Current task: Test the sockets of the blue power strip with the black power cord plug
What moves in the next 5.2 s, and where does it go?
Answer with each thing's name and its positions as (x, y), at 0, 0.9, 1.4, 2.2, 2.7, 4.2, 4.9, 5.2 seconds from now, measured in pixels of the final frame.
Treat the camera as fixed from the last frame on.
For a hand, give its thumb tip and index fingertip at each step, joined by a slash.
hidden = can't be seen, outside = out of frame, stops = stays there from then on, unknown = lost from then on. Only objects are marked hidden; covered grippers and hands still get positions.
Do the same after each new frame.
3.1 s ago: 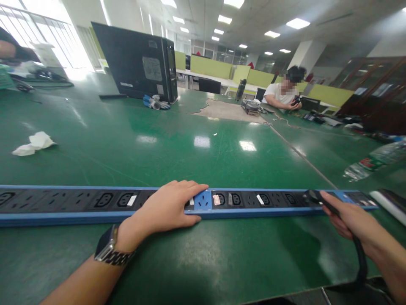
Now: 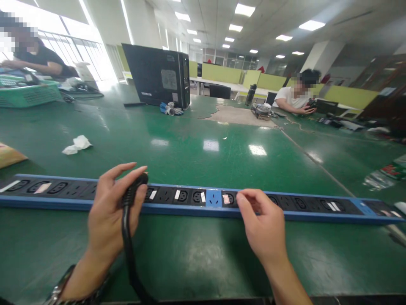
black power cord plug: (140, 180) (197, 185) (213, 193) (210, 185) (211, 189) (216, 198) stops
left hand: (148, 189)/(150, 172) (199, 193)/(198, 178) (217, 201)/(217, 190) (214, 191)/(216, 182) (215, 195)/(214, 188) (214, 211)/(225, 194) (214, 216)/(225, 185) (213, 211)/(224, 190)
right hand: (239, 199)/(236, 199) (244, 203)/(243, 199) (244, 202)/(242, 199) (244, 204)/(242, 199) (243, 204)/(242, 200) (243, 204)/(242, 200) (246, 206)/(245, 202) (214, 211)/(208, 233)

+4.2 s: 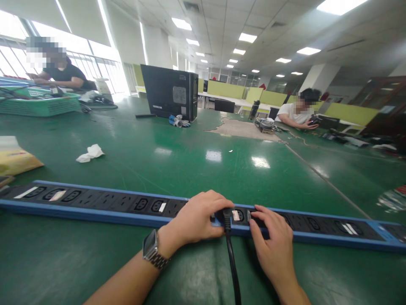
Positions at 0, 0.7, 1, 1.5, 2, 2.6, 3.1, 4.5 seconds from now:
black power cord plug: (226, 213) (226, 213) (226, 214) (228, 212) (274, 216) (274, 219) (326, 205) (310, 213)
left hand: (224, 227)/(235, 209) (223, 234)/(234, 200) (223, 228)/(233, 205) (224, 229)/(231, 197) (226, 237)/(230, 204) (227, 237)/(230, 205) (227, 235)/(230, 205) (238, 235)/(242, 192)
right hand: (253, 222)/(252, 217) (258, 224)/(256, 220) (225, 228)/(217, 253) (228, 220)/(222, 240) (282, 221)/(286, 246) (279, 223)/(283, 251) (331, 211)/(323, 225) (318, 208)/(318, 228)

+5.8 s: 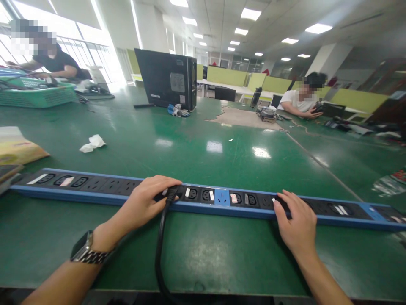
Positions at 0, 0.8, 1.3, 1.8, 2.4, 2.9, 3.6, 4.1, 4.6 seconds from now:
black power cord plug: (174, 192) (221, 191) (222, 193) (222, 196) (275, 193) (267, 202) (324, 194) (326, 207) (216, 191)
left hand: (174, 196)/(179, 186) (219, 196)/(226, 185) (222, 197)/(227, 187) (222, 215)/(228, 183) (223, 214)/(223, 188) (223, 214)/(222, 188) (223, 213)/(222, 188) (223, 213)/(222, 188) (216, 201)/(229, 188)
right hand: (277, 203)/(277, 196) (276, 203)/(277, 196) (276, 204)/(277, 196) (265, 206)/(263, 211) (280, 191)/(280, 217) (270, 200)/(275, 223) (335, 196)/(343, 221) (334, 205)/(347, 228) (234, 210)/(228, 211)

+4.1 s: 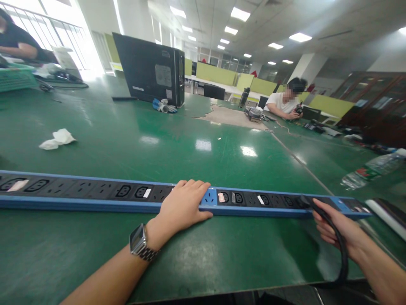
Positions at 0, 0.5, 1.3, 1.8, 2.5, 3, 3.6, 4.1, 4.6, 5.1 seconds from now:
black power cord plug: (304, 202) (203, 191) (156, 193) (205, 190) (210, 195) (248, 186) (256, 198) (298, 192) (307, 201) (309, 201)
left hand: (210, 213)/(210, 187) (203, 201)/(217, 187) (157, 200)/(165, 187) (206, 193)/(209, 183) (216, 212)/(214, 187) (216, 211)/(211, 189) stops
right hand: (311, 200)/(322, 220) (220, 210)/(214, 211) (261, 204)/(261, 195) (260, 203)/(260, 195) (253, 211)/(251, 207) (251, 190)/(247, 208) (259, 198)/(259, 217) (304, 195)/(294, 210) (313, 201)/(318, 218) (314, 202)/(323, 216)

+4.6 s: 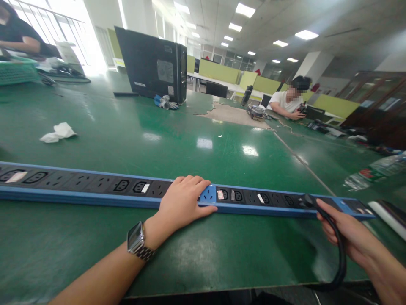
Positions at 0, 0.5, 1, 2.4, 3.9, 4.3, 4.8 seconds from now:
black power cord plug: (308, 201) (309, 201) (286, 189) (145, 227) (157, 192) (204, 189) (209, 194)
left hand: (214, 208)/(210, 187) (215, 208)/(210, 188) (217, 206)/(219, 175) (161, 224)/(171, 203) (160, 202)/(170, 181) (210, 198)/(211, 183) (213, 209)/(217, 176)
right hand: (313, 201)/(319, 218) (314, 202)/(323, 217) (289, 191)/(289, 205) (252, 200)/(253, 211) (253, 200)/(253, 210) (253, 200)/(253, 211) (231, 203)/(231, 215)

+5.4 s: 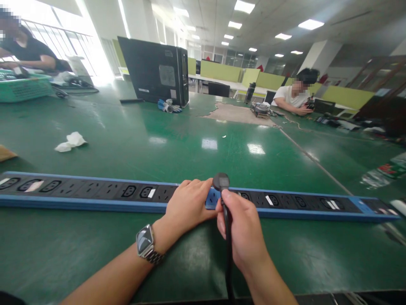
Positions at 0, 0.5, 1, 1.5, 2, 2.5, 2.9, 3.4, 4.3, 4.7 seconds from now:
black power cord plug: (221, 182) (265, 196) (261, 199) (324, 201) (317, 203) (218, 196) (156, 190) (163, 195) (215, 193) (214, 195)
left hand: (216, 201)/(213, 185) (222, 214)/(215, 183) (221, 213)/(215, 183) unknown
right hand: (225, 190)/(219, 211) (272, 199)/(275, 219) (265, 200)/(265, 219) (333, 202)/(343, 223) (327, 205)/(338, 226) (218, 214)/(224, 240) (252, 197)/(252, 193) (252, 198)/(252, 193) (253, 197)/(251, 193) (256, 201)/(252, 200)

